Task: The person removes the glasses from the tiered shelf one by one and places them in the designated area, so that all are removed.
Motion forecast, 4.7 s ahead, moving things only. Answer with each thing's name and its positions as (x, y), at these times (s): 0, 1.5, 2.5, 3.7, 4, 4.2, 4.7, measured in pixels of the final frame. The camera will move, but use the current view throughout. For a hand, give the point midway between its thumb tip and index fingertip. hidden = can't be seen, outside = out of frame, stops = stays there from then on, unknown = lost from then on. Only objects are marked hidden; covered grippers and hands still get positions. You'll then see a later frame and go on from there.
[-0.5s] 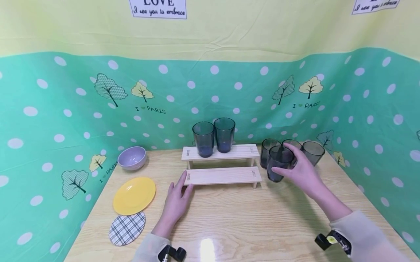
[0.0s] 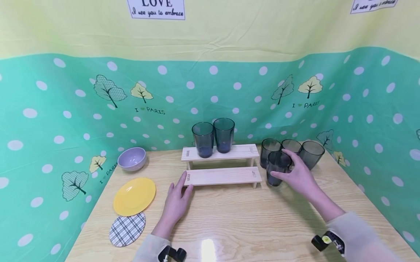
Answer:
right hand: (276, 161) (274, 161) (247, 132) (223, 127) stops

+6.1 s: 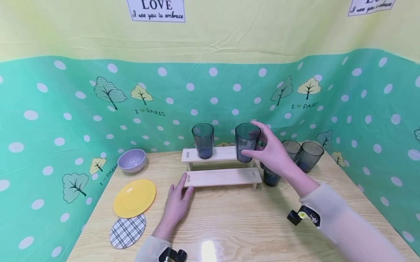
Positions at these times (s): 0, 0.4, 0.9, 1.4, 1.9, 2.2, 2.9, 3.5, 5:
dark blue-grey glass: (247, 143) (260, 146) (280, 150) (301, 153) (310, 160) (309, 165) (303, 169) (299, 171) (295, 170)
right hand: (245, 135) (259, 139) (281, 143) (302, 147) (312, 153) (311, 158) (302, 163) (298, 164) (295, 164)

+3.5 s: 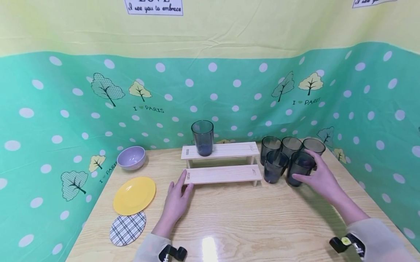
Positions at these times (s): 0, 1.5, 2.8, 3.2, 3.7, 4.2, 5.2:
right hand: (300, 162) (296, 161) (260, 130) (235, 128) (213, 126) (204, 128) unknown

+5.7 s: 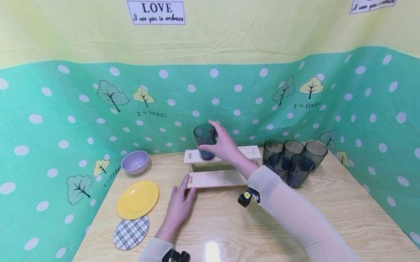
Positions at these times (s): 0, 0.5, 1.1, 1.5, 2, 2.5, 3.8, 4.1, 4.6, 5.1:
dark blue-grey glass: (205, 142) (206, 142) (213, 142) (223, 145) (242, 148) (262, 150) (325, 155) (330, 158) (337, 164) (333, 171)
right hand: (202, 133) (202, 134) (208, 135) (219, 138) (239, 141) (260, 142) (326, 145) (333, 148) (341, 153) (335, 161)

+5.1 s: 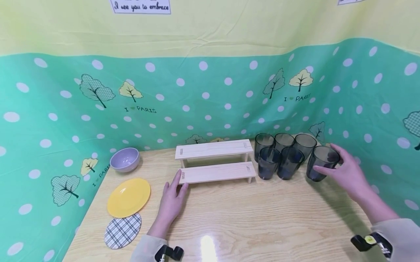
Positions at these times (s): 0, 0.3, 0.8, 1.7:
dark blue-grey glass: (322, 163) (317, 165) (314, 164) (312, 165)
right hand: (324, 154) (318, 156) (314, 155) (311, 155)

